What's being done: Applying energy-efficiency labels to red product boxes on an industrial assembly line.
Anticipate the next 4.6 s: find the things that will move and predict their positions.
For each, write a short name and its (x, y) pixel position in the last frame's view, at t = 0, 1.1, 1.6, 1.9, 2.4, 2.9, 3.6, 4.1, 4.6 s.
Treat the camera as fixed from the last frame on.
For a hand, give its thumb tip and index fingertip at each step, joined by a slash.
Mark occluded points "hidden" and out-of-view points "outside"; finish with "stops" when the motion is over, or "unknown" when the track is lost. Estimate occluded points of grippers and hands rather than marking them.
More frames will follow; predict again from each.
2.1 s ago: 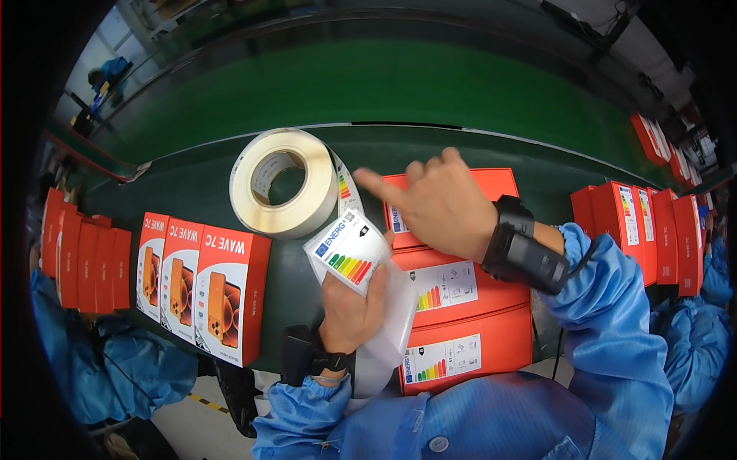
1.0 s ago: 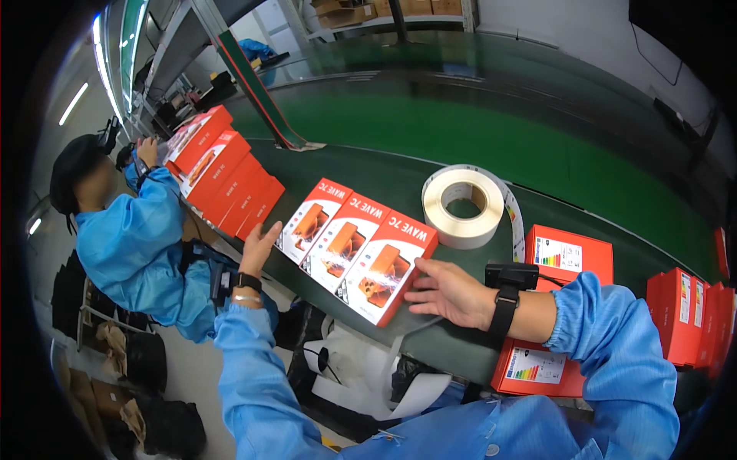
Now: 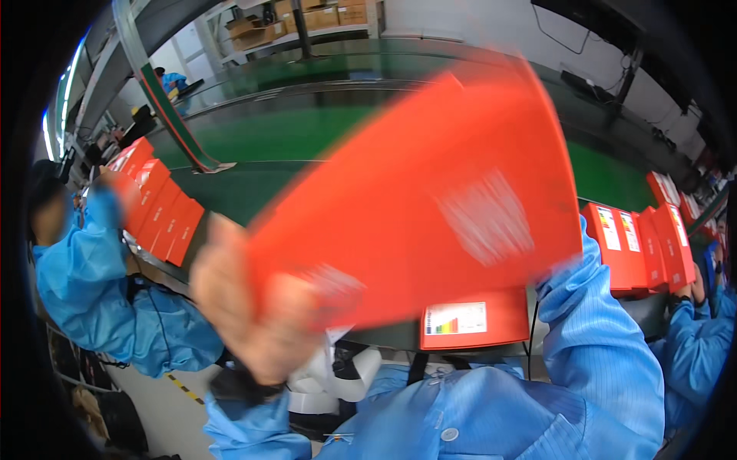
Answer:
three red WAVE 7C boxes: (426, 207) (478, 255) (479, 257) (479, 259) (473, 263) stops
left hand: (324, 288)/(299, 273) (466, 359)/(482, 346) (450, 253)/(412, 218) (452, 252)/(419, 215) (321, 319)/(307, 288) (322, 368)/(327, 354) (331, 263)/(333, 263) (361, 250)/(383, 246) (389, 235)/(413, 235)
right hand: (482, 103)/(422, 112) (516, 159)/(499, 171) (524, 206)/(515, 184) (521, 207)/(512, 182) (563, 192)/(546, 176) (513, 246)/(501, 227) (363, 264)/(376, 242) (406, 278)/(392, 238) (431, 250)/(415, 231)

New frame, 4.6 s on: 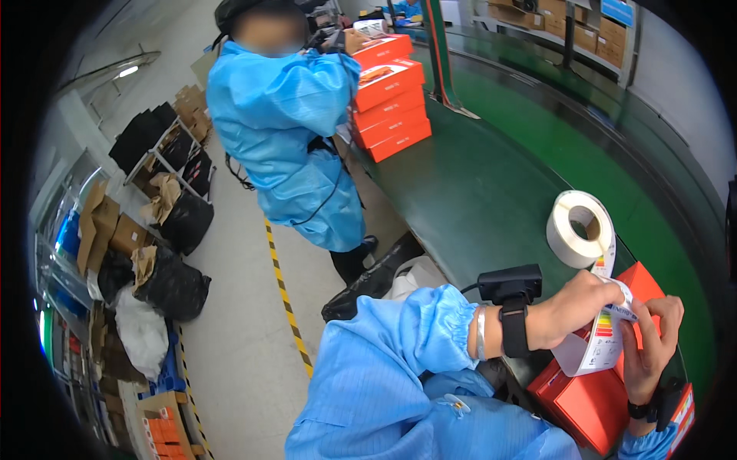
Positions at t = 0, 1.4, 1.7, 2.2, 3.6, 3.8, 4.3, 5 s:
roll of energy labels with trailing strip: (580, 230) (583, 224) (582, 224) (582, 224) (579, 225) (588, 227) (597, 232) (596, 229)
energy label sticker: (601, 339) (645, 297) stops
energy label sticker: hidden (599, 271) (598, 273) (598, 274) (606, 279) (610, 291) (603, 338) (633, 343)
left hand: (618, 292)/(624, 304) (598, 298)/(611, 288) (599, 299)/(610, 284) (599, 302)/(611, 284) (599, 303)/(609, 301) (590, 319)/(606, 312) (612, 289)/(620, 301) (587, 301)/(586, 320)
right hand: (625, 325)/(634, 304) (641, 277)/(635, 239) (641, 276)/(632, 239) (638, 278)/(636, 236) (656, 284)/(664, 262) (627, 293)/(629, 270) (617, 333)/(625, 311) (634, 325)/(635, 280)

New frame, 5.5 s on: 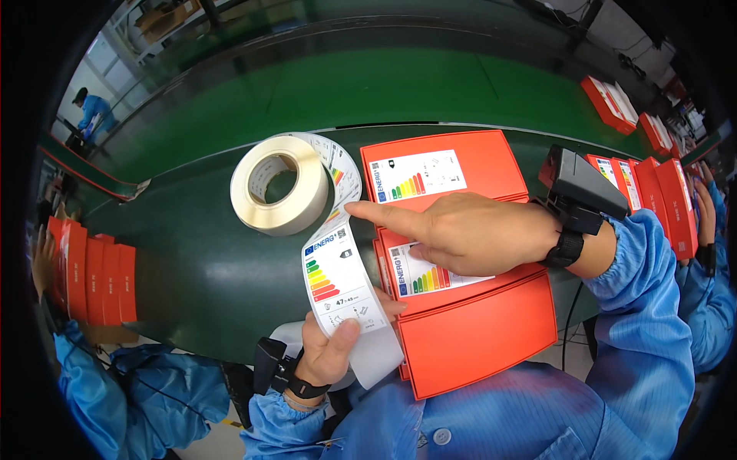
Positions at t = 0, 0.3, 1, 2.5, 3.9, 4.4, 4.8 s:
roll of energy labels with trailing strip: (279, 185) (277, 185) (282, 186) (278, 197) (291, 196) stops
energy label sticker: (438, 269) (438, 270) (412, 279) (445, 256) stops
energy label sticker: (342, 282) (340, 282) (346, 294) (360, 360) (471, 349) stops
left hand: (353, 322)/(381, 297) (355, 324)/(383, 298) (355, 319)/(386, 299) (310, 310)/(350, 292) (285, 303)/(301, 286) (286, 301)/(301, 286) (269, 302)/(282, 289)
right hand: (423, 249)/(362, 204) (423, 250)/(361, 206) (427, 257)/(378, 212) (380, 352)/(362, 322) (467, 328)/(399, 295) (463, 333)/(396, 296) (459, 331)/(393, 295)

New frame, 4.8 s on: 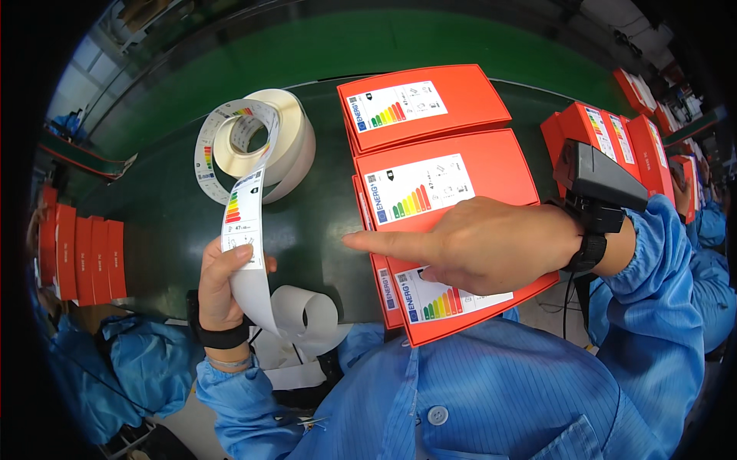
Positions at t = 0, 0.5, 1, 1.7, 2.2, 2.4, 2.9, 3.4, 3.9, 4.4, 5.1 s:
three red WAVE 7C boxes: (443, 190) (443, 190) (443, 190) (443, 190) (403, 186) (395, 183) (408, 163) (390, 165) (427, 165) (645, 147) (640, 144)
three red boxes with energy labels: (375, 253) (375, 253) hidden hidden hidden hidden (440, 215) (396, 224) (422, 236) (643, 225) (642, 212)
energy label sticker: (396, 106) (396, 106) (396, 106) (396, 106) (396, 106) (396, 106) (460, 85) (458, 94) (493, 87) (689, 122) (673, 123)
energy label sticker: (418, 187) (418, 187) (418, 187) (418, 187) (418, 187) (418, 187) (409, 129) (394, 123) (439, 121) (682, 122) (664, 122)
energy label sticker: (451, 293) (443, 299) (429, 294) (450, 280) (450, 280) (450, 280) (361, 205) (335, 173) (382, 183) (673, 124) (638, 116)
left hand: (240, 248)/(255, 236) (114, 209)/(97, 189) (419, 354)/(421, 324) (349, 288)/(311, 217) (299, 294)/(298, 266) (362, 351)/(360, 332) (304, 235)/(317, 221) (275, 222)/(284, 205) (295, 205)/(309, 176) (565, 128)/(561, 108) (606, 129)/(598, 126)
right hand: (441, 274)/(365, 231) (445, 274)/(370, 241) (449, 272)/(394, 242) (555, 170)/(523, 128) (476, 85)/(434, 77) (478, 78)/(433, 79) (531, 143)/(505, 138) (528, 152)/(491, 133) (558, 160)/(526, 130) (699, 188)/(682, 163) (692, 177)/(676, 160)

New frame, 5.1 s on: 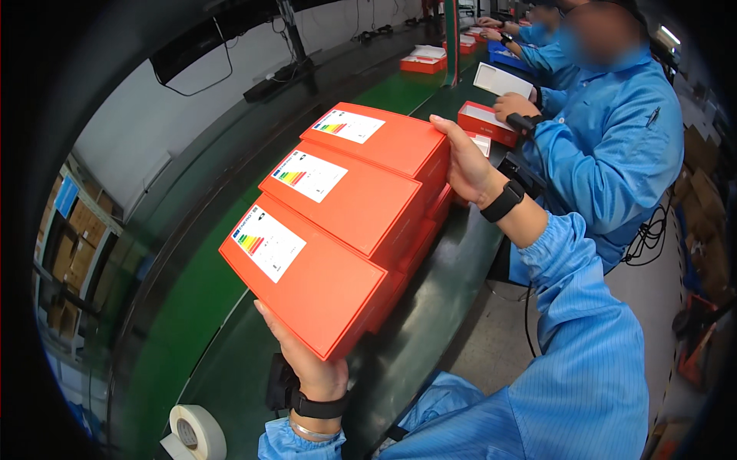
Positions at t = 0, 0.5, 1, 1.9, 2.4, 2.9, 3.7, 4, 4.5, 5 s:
roll of energy labels with trailing strip: (197, 434) (197, 434) (197, 434) (197, 434) (197, 434) (197, 434) (197, 434) (197, 434) (192, 428) (179, 455)
three red WAVE 7C boxes: (341, 207) (354, 198) (339, 202) stops
three red boxes with energy labels: (403, 264) (419, 234) (323, 267) stops
two red WAVE 7C boxes: outside outside outside outside outside outside (293, 436) (284, 439) outside outside
energy label sticker: (309, 175) (322, 170) (317, 161) hidden hidden hidden hidden hidden hidden hidden
energy label sticker: (267, 243) (283, 233) (281, 216) hidden hidden hidden hidden hidden hidden hidden
left hand: (255, 310)/(282, 275) (270, 293)/(296, 262) (257, 295)/(273, 271) unknown
right hand: (437, 114)/(412, 128) (445, 122)/(423, 133) (465, 135)/(447, 124) outside outside (195, 404)/(188, 440) (267, 325)/(263, 324) (288, 387)/(268, 360) (229, 400)/(214, 391) outside

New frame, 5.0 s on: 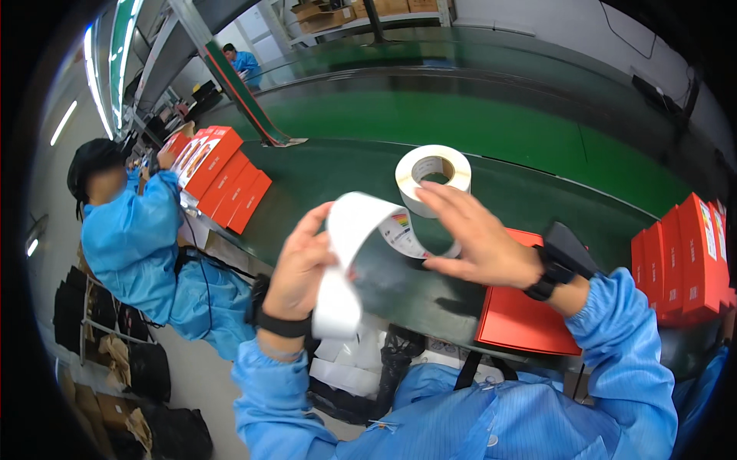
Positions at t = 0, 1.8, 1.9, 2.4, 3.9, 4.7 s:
energy label sticker: hidden (300, 360) (328, 325) (382, 311) (522, 263) (519, 260)
left hand: (337, 258)/(338, 204) (270, 300)/(308, 290) (303, 266)/(339, 258) (370, 277)/(383, 293) (444, 265)/(458, 269) (460, 273)/(473, 278)
right hand: (435, 255)/(423, 193) (439, 253)/(432, 239) (430, 264)/(436, 251) (398, 284)/(404, 271) (517, 249)/(494, 211) (514, 246)/(493, 209)

